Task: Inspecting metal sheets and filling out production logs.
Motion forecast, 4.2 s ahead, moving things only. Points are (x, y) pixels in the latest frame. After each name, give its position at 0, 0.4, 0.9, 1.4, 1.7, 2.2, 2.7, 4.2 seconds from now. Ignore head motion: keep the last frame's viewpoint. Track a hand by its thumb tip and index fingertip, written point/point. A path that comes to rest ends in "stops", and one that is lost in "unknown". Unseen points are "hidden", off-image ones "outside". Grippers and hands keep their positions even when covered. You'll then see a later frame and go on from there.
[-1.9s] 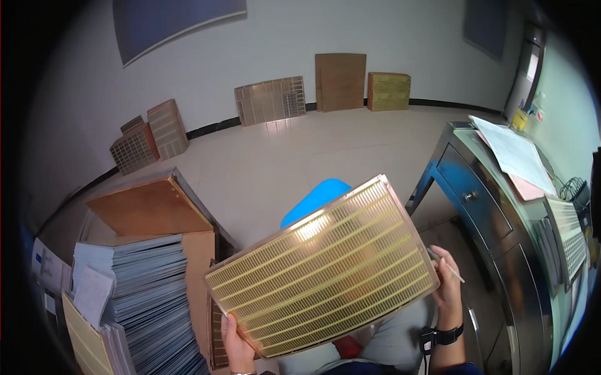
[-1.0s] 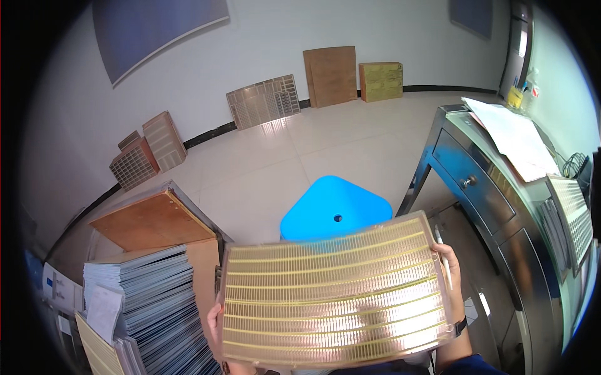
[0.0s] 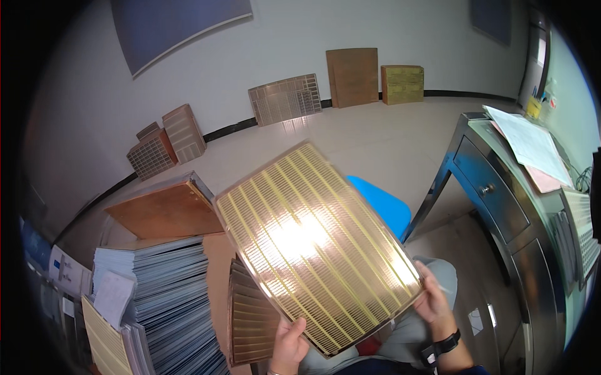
copper sheet with yellow stripes: (315, 248) (341, 253) (354, 225) (349, 266) (357, 272) (360, 274) (368, 282) (262, 313)
slim white pen-shaped tool: (446, 284) (435, 292) (406, 307) (479, 276) (479, 274) (466, 274) (466, 273) (340, 313)
left hand: (301, 318)/(299, 299) (295, 316)/(301, 299) (312, 318)/(315, 305) (261, 311)/(267, 297) (250, 308)/(262, 294) (242, 309)/(251, 295) (229, 311)/(227, 296) (275, 347)/(277, 345)
right hand: (425, 280)/(413, 266) (415, 289)/(403, 275) (385, 301)/(375, 295) (466, 254)/(459, 240) (468, 253)/(456, 244) (455, 257)/(443, 250) (450, 259)/(449, 251) (325, 312)/(316, 291)

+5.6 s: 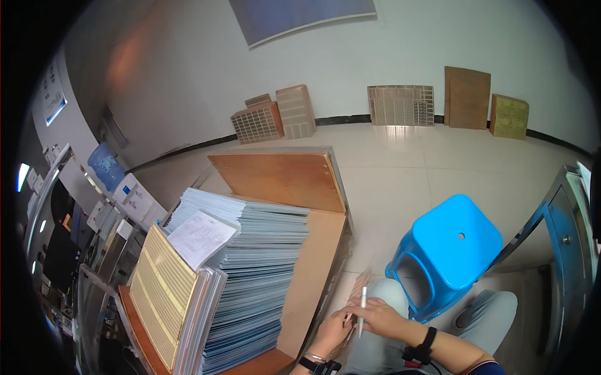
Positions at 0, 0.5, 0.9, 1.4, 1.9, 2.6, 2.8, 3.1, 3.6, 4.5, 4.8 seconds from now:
stack of striped copper sheets: (355, 298) (355, 310) (359, 307) (358, 303) (366, 293) (358, 292) (355, 302) (362, 299) (356, 298) (361, 302) (358, 296)
slim white pen-shaped tool: (362, 310) (358, 309) (362, 302) (354, 296) (355, 304) (341, 287) (368, 277) (402, 261) (383, 268) (389, 277) (388, 275)
left hand: (351, 321)/(348, 311) (332, 354)/(340, 355) (340, 339)/(350, 339) (328, 326)/(341, 329) (346, 324)/(350, 322) (327, 317)/(339, 312) (331, 323)/(341, 320) (330, 320)/(339, 317) (331, 324)/(341, 323) (346, 330)/(342, 320) (354, 331)/(345, 317)
right hand: (356, 325)/(349, 308) (365, 315)/(360, 314) (370, 312)/(365, 311) (360, 307)/(353, 306) (366, 313)/(361, 312) (348, 303)/(339, 297) (363, 294)/(353, 275) (390, 260)/(395, 246) (374, 287)/(368, 265) (389, 281)/(382, 281) (391, 282)/(384, 283)

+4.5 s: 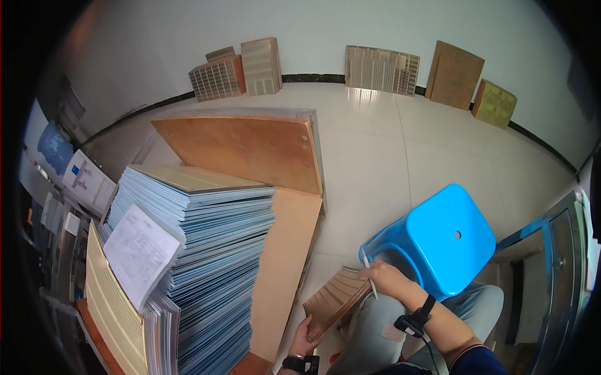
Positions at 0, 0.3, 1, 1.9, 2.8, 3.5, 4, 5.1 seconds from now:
stack of striped copper sheets: (337, 300) (333, 294) (385, 321) outside (106, 334) (105, 356) (74, 309) hidden
slim white pen-shaped tool: (369, 273) (367, 270) (470, 313) (496, 321) (167, 286) (114, 293) (402, 261) hidden
left hand: (320, 327)/(315, 315) (330, 329)/(318, 312) (346, 311)/(352, 304) outside outside/(124, 374) outside outside/(178, 363) (434, 290)/(437, 285)
right hand: (369, 278)/(360, 277) (370, 277)/(363, 278) (455, 312)/(452, 303) (477, 345)/(460, 314) (132, 317)/(122, 283) (95, 307)/(90, 284) (375, 255)/(345, 215) unknown

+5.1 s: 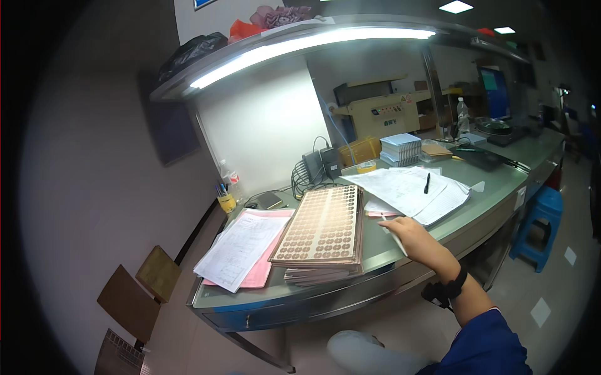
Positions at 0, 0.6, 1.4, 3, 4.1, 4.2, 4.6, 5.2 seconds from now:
slim white pen-shaped tool: (394, 236) (370, 233) (370, 233) (370, 233) hidden hidden hidden hidden
production card in clear sleeve: (390, 186) (395, 179) (350, 265) (208, 374) outside outside outside outside
white production log pad: (427, 197) (427, 197) (427, 197) (412, 197) (300, 224) (278, 229) outside outside
black pen: (427, 183) (427, 183) (427, 183) (446, 180) hidden hidden (276, 352) (252, 368)
left hand: outside outside (351, 332)/(343, 319) outside outside outside outside outside
right hand: (395, 237)/(381, 225) (415, 206)/(408, 196) (387, 352)/(375, 355) (444, 185)/(453, 183) unknown

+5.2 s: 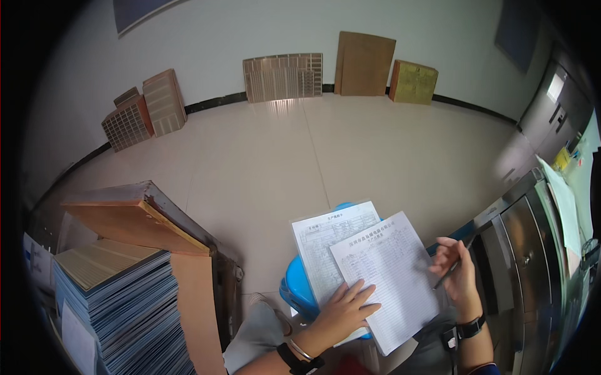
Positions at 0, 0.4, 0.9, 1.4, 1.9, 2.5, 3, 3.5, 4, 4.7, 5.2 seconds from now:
white production log pad: (390, 279) (387, 267) stops
black pen: (451, 266) (402, 270) (398, 287) (399, 288) (399, 288) (401, 288) (402, 286) (402, 286) (411, 277) stops
left hand: (368, 324)/(380, 304) (376, 329)/(385, 309) (370, 328)/(380, 318) stops
right hand: (462, 238)/(440, 241) (388, 270)/(380, 273) (372, 292)/(377, 287) (371, 294)/(378, 291) (370, 293)/(378, 291) (373, 293)/(380, 291) (373, 292)/(380, 291) (373, 291)/(381, 290) (381, 284)/(387, 283) stops

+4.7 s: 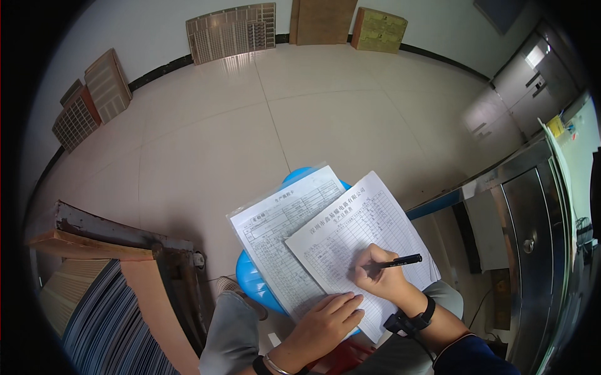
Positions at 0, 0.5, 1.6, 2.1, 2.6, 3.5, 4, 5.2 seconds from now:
white production log pad: (362, 249) (362, 249) (362, 249) (362, 249) (362, 249) (362, 249) (355, 265) (350, 262)
black pen: (390, 263) (391, 262) (393, 261) (392, 260) (393, 258) (425, 240) (412, 251) (403, 238)
blue plastic stool: (256, 277) (256, 277) (256, 277) (256, 277) (256, 277) (256, 277) (328, 239) (329, 236)
right hand: (354, 269)/(362, 268) (355, 269)/(364, 267) (358, 266)/(367, 265) (356, 265)/(367, 264) (359, 265)/(368, 264) (407, 219)/(404, 212) (382, 238)/(380, 226) (372, 246)/(379, 246)

